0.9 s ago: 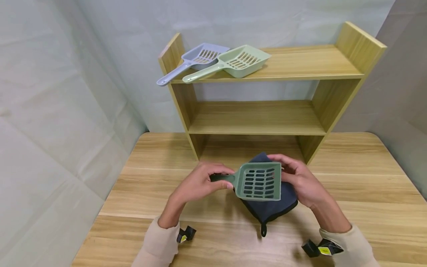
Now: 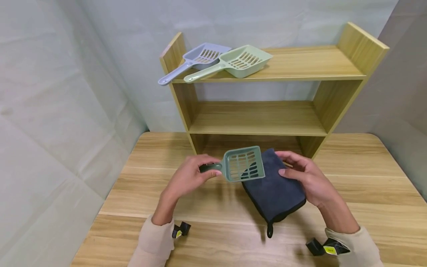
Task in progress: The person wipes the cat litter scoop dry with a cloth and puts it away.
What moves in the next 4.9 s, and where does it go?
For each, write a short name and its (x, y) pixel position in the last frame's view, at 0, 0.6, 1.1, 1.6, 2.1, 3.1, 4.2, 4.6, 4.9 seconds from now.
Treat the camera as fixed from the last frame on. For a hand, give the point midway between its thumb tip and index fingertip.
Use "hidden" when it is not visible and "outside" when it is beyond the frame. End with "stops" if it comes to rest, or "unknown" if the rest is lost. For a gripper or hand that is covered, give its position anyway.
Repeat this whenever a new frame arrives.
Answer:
dark green litter scoop: (238, 165) (234, 155) (240, 155) (243, 152) (238, 153) (240, 156) (233, 157) (234, 155) (236, 153)
dark navy cloth: (274, 188) (267, 192) (258, 191) (249, 193) (259, 190) (248, 196) (250, 190) stops
left hand: (216, 170) (212, 163) (218, 163) (223, 164) (217, 163) (218, 164) (210, 164) (212, 163) (215, 162)
right hand: (268, 164) (267, 169) (263, 170) (258, 172) (266, 167) (256, 175) (261, 171) (260, 172) (255, 171)

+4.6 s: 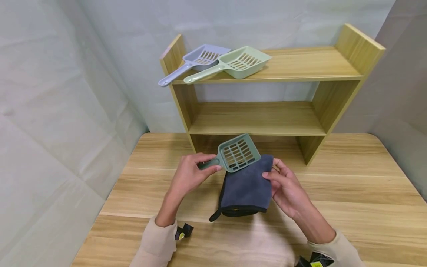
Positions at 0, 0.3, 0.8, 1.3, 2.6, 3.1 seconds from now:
dark green litter scoop: (234, 155) (236, 153) (237, 152) (236, 151) (271, 105) (279, 74)
dark navy cloth: (246, 188) (247, 191) (260, 192) (272, 193) (280, 195) (280, 195)
left hand: (212, 163) (214, 162) (215, 163) (210, 162) (234, 117) (250, 83)
right hand: (259, 172) (254, 171) (260, 164) (273, 167) (281, 169) (281, 170)

